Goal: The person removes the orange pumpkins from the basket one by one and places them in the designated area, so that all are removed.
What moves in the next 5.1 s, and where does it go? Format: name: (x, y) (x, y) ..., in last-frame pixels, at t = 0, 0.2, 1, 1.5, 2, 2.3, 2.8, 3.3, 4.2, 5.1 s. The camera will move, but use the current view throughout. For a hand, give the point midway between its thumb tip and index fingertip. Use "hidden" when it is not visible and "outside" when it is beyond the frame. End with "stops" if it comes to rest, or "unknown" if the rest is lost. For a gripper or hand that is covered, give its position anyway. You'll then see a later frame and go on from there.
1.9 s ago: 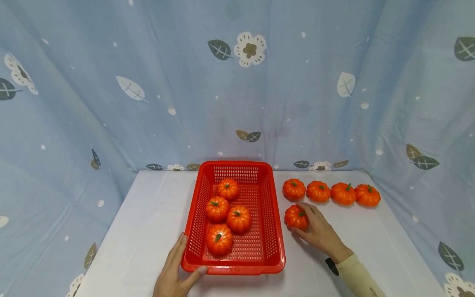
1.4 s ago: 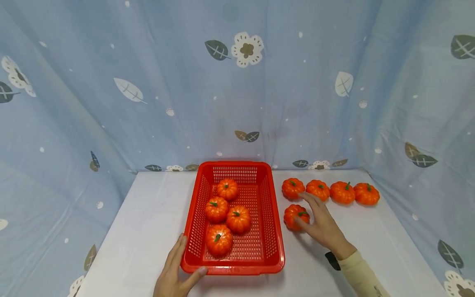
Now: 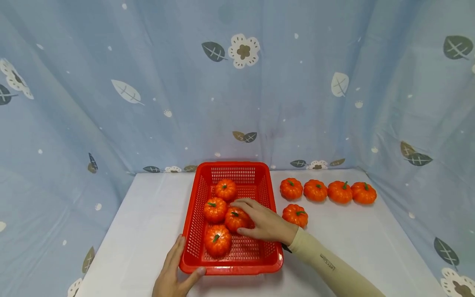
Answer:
small orange pumpkin: (237, 219) (237, 219) (236, 219) (236, 219) (240, 211) (259, 202) (297, 192) (319, 198) (318, 210) (315, 210)
right hand: (232, 220) (229, 219) (231, 223) (230, 221) (237, 214) (258, 207) (299, 196) (320, 200) (318, 212) (319, 203)

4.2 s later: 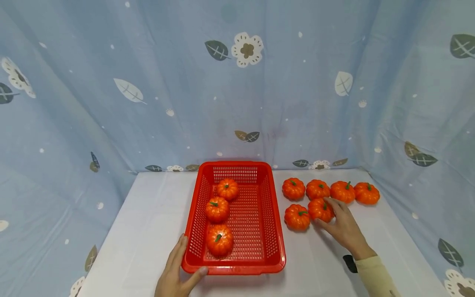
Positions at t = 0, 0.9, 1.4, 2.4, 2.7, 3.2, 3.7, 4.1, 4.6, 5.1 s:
right hand: (321, 212) (322, 203) (297, 200) (247, 211) (229, 220) (209, 230) (214, 247) (214, 247) (213, 249) (213, 244)

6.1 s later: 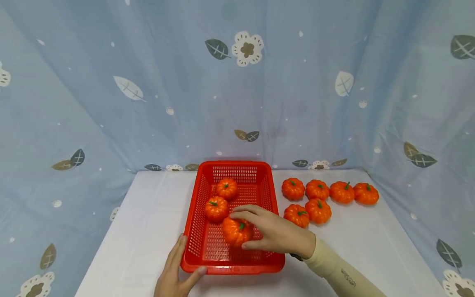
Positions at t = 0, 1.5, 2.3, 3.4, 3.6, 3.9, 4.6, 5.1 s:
small orange pumpkin: (237, 230) (338, 205) (345, 213) (345, 218) stops
right hand: (234, 235) (337, 206) (344, 214) (342, 208) (340, 205) (331, 202) (304, 195) (290, 189)

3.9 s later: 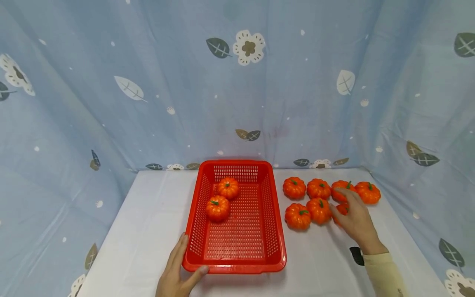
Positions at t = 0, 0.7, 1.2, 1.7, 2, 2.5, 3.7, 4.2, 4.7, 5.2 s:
right hand: (333, 201) (305, 193) (291, 187) (272, 179) (258, 174) (238, 168) (223, 180) (222, 184) (224, 190) (225, 192)

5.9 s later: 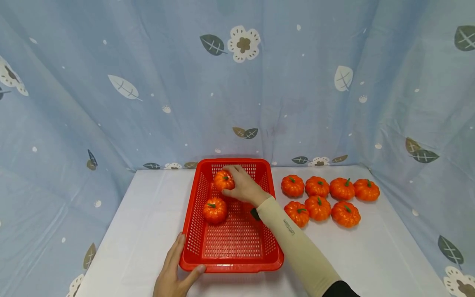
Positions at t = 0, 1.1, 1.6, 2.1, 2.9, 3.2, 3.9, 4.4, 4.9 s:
small orange pumpkin: (224, 181) (274, 171) (333, 184) (371, 200) (374, 211) stops
right hand: (220, 181) (272, 171) (333, 183) (371, 198) (379, 208) (378, 207) (366, 191) (328, 187) (307, 190)

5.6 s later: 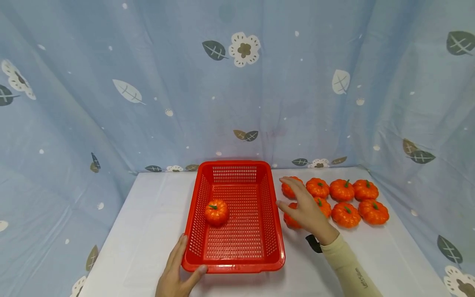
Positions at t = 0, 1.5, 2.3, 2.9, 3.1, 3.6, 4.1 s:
small orange pumpkin: (217, 212) (217, 212) (216, 213) (215, 224) stops
right hand: (277, 192) (216, 198) (211, 216) (212, 225) (209, 224) stops

